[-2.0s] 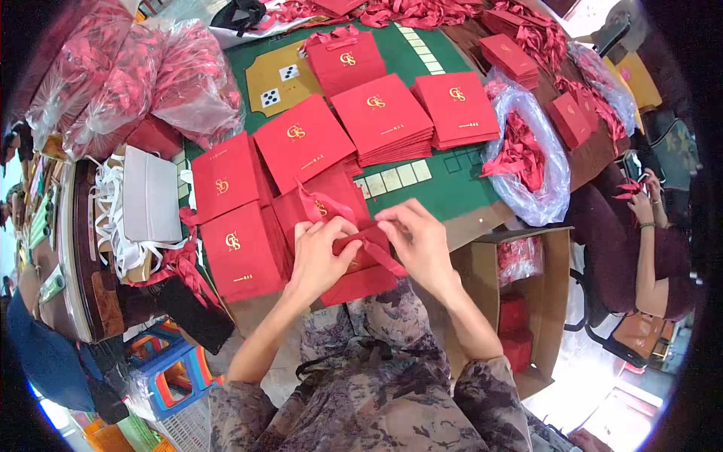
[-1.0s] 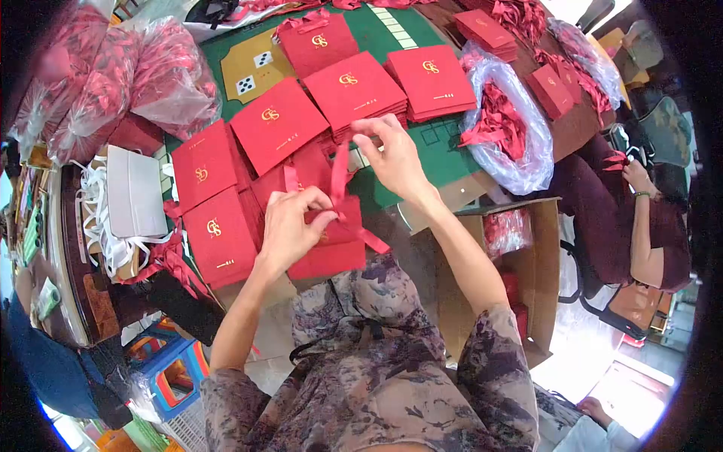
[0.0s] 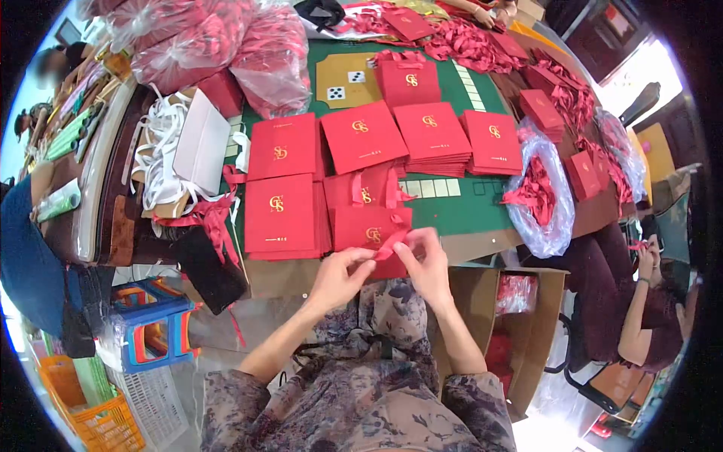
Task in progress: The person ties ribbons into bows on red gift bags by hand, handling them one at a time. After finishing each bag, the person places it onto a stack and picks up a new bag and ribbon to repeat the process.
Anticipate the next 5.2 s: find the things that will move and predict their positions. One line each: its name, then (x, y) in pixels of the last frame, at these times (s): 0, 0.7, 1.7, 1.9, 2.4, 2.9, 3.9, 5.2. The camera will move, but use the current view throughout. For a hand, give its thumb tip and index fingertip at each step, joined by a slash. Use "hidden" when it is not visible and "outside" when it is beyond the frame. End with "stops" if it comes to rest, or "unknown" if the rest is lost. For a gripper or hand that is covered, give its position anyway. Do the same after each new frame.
red gift bag with gold logo: (371, 237) (366, 241) (367, 241) (369, 248) (371, 247) (372, 243) (368, 245) (382, 249)
red satin ribbon: (391, 243) (387, 212) (393, 208) (393, 209) (392, 209) (392, 205) (392, 206) (390, 242)
left hand: (371, 263)/(375, 257) (346, 224)/(351, 204) (352, 220)/(349, 215) (351, 230)/(348, 219) (350, 233)/(349, 221) (350, 228)/(350, 222) (354, 227)/(356, 219) (376, 196)/(371, 192)
right hand: (396, 246)/(405, 245) (370, 228)/(373, 224) (363, 231)/(368, 232) (366, 231)/(371, 232) (364, 235)/(370, 235) (367, 232)/(372, 230) (362, 231)/(370, 223) (400, 172)/(401, 178)

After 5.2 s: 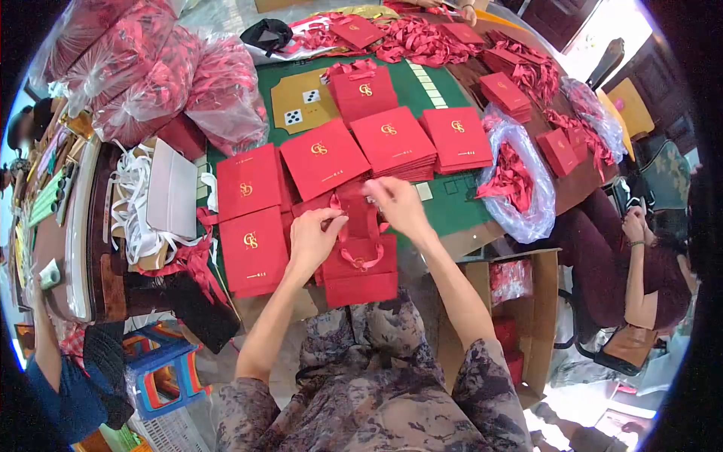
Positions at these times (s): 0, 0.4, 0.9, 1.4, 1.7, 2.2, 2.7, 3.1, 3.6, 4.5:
red gift bag with gold logo: (360, 269) (360, 269) (360, 269) (360, 269) (372, 247) (384, 263) (369, 54) (366, 87) stops
red satin ribbon: (361, 263) (362, 258) (361, 258) (364, 261) (380, 215) (407, 196) (367, 20) (363, 63) (371, 63) hidden
red gift bag with gold logo: (333, 211) (333, 211) (333, 211) (333, 211) (333, 211) (333, 211) (333, 211) (333, 211) (333, 211) (346, 248)
red satin ribbon: hidden hidden hidden hidden hidden hidden (496, 187) (490, 191) (491, 202) (427, 250)
left hand: (344, 217)/(339, 213) (342, 213)/(337, 208) (355, 214)/(355, 212) (355, 212)/(352, 211) (357, 248)/(326, 208) (370, 268)/(361, 224) (353, 56)/(352, 46) (355, 90)/(335, 80) (341, 184)/(341, 172) (350, 250)/(333, 214)
right hand: (363, 189)/(367, 194) (366, 204)/(371, 202) (359, 223)/(365, 221) (364, 202)/(362, 198) (393, 185)/(388, 190) (416, 158)/(413, 158) (505, 184)/(505, 177) (490, 199)/(495, 188) (474, 211)/(474, 210) (382, 252)/(393, 236)

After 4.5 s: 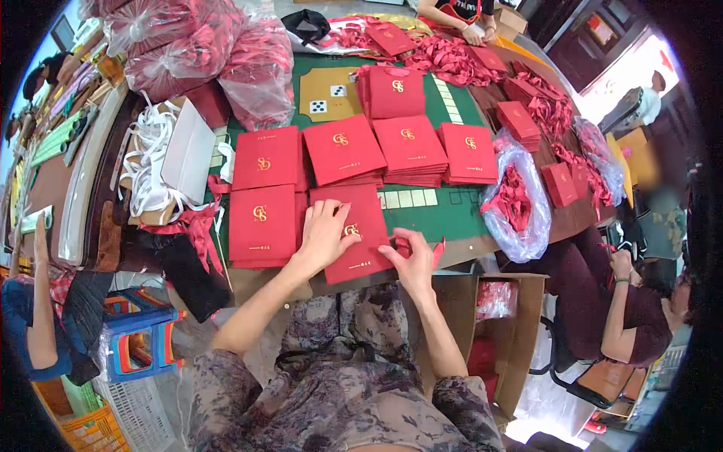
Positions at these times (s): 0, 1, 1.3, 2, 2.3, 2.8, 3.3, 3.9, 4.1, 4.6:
red gift bag with gold logo: (351, 235) (364, 250) (367, 251) (372, 260) (369, 264) (365, 262) (365, 256) (352, 246) (353, 244) (342, 240)
red satin ribbon: (427, 250) (429, 259) (432, 258) (407, 276) (408, 282) (407, 280) (397, 258) (388, 234) (387, 222) (363, 222)
left hand: (354, 239)/(345, 201) (359, 237)/(364, 221) (360, 240)/(368, 225) (380, 251)/(372, 238) (380, 262)/(381, 254) (375, 258)/(372, 247) (371, 243)/(366, 232) (354, 217)/(351, 204) (376, 248)/(377, 229) (351, 259)/(351, 241)
right hand: (385, 245)/(397, 232) (379, 235)/(384, 232) (380, 236)/(384, 233) (392, 230)/(388, 224) (390, 248)/(383, 244) (382, 245)/(381, 244) (416, 192)/(410, 192) (436, 255)/(439, 251) (406, 245)/(405, 238) (354, 244)/(354, 238)

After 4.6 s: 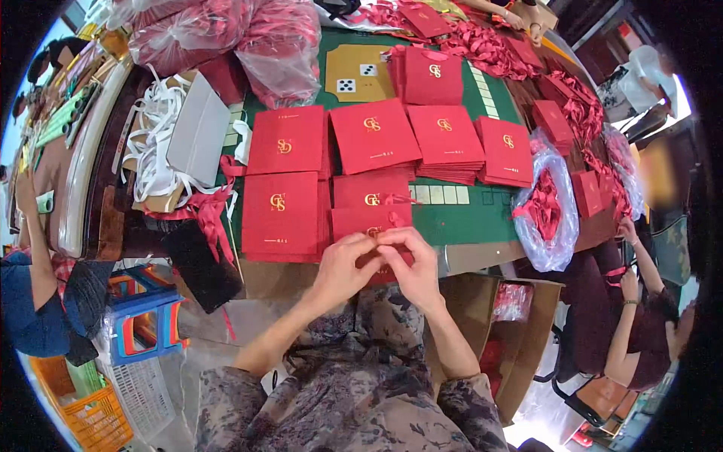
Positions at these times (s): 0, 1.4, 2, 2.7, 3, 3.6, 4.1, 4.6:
red gift bag with gold logo: (371, 241) (379, 246) (381, 244) (381, 254) (379, 256) (386, 253) stops
red satin ribbon: (394, 221) (400, 218) (399, 229) (407, 252) (405, 246) (390, 243) stops
left hand: (378, 261)/(379, 241) (357, 238)/(356, 220) (360, 232)/(360, 221) (373, 237)/(375, 234) (372, 232)/(372, 224) (378, 196)/(372, 185) (370, 190)/(368, 186) (382, 196)/(378, 190)
right hand: (383, 246)/(384, 239) (372, 232)/(377, 229) (376, 230)/(382, 227) (383, 228)/(381, 229) (374, 220)/(373, 223) (388, 170)/(388, 174) (386, 185)/(390, 182) (386, 191)/(386, 188)

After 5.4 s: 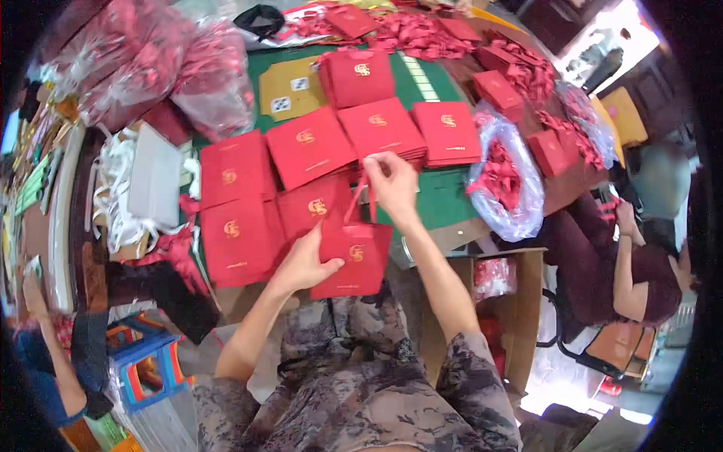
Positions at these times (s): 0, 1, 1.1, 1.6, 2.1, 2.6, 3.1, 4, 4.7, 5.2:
red gift bag with gold logo: (351, 260) (355, 250) (355, 249) (344, 251) (345, 258) (346, 258) (345, 262) (349, 268) (342, 255) (337, 255)
red satin ribbon: (364, 194) (371, 198) (376, 203) (353, 201) (355, 205) (354, 206) (351, 210) (340, 214) (349, 200) (324, 206)
red satin ribbon: hidden (478, 193) (478, 200) (417, 225) (414, 225) (414, 225) (414, 225) (398, 261) (383, 211) (375, 232)
left hand: (340, 261)/(334, 215) (373, 252)/(361, 207) (361, 238)/(353, 197) (343, 241)/(336, 214) (340, 238)/(349, 220) (347, 236)/(354, 225) (349, 239)/(347, 229) (358, 255)/(358, 248) (339, 227)/(332, 217) (306, 252)/(302, 230)
right hand: (367, 159)/(368, 161) (453, 194)/(455, 194) (439, 201)/(438, 195) (367, 238)/(370, 232) (367, 236)/(372, 235) (362, 237)/(369, 236) (359, 243)/(364, 235) (364, 243)/(359, 239) (415, 206)/(422, 210) (407, 200)/(413, 202)

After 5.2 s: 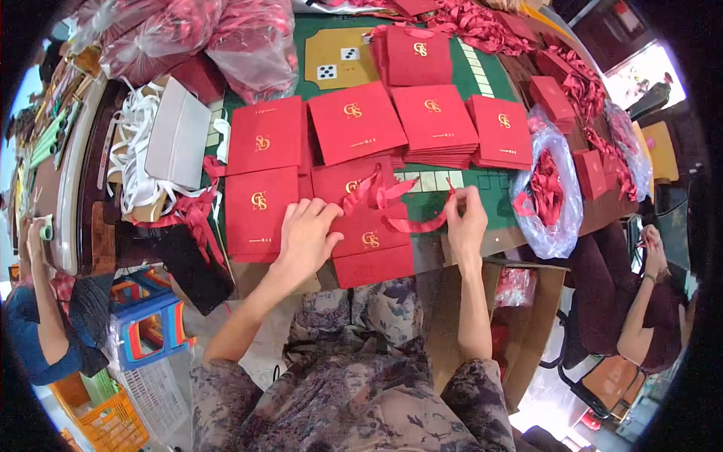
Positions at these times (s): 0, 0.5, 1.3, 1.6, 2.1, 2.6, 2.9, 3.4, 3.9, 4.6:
red gift bag with gold logo: (371, 244) (366, 245) (366, 245) (371, 240) (374, 233) (374, 242) (376, 255) (370, 262) (371, 253) (369, 249)
red satin ribbon: (365, 190) (366, 195) (371, 193) (374, 188) (371, 184) (374, 191) (376, 195) (371, 199) (371, 200) (382, 185)
red satin ribbon: (413, 225) (409, 232) (411, 233) (414, 231) (413, 232) (409, 232) (394, 264) (389, 281) (378, 248) (376, 244)
left hand: (338, 237)/(338, 213) (341, 231)/(343, 217) (344, 219)/(348, 214) (348, 219)/(352, 212) (352, 219)/(355, 213) (363, 230)/(355, 215) (361, 241)/(363, 232) (354, 245)/(366, 241) (357, 214)/(351, 202) (365, 208)/(359, 198)
right hand: (452, 197)/(458, 200) (363, 235)/(364, 229) (364, 235)/(369, 234) (362, 230)/(370, 232) (363, 225)/(369, 225) (376, 235)/(378, 220) (376, 221)/(371, 217) (372, 234)/(369, 235) (372, 187)/(369, 192) (434, 212)/(434, 205)

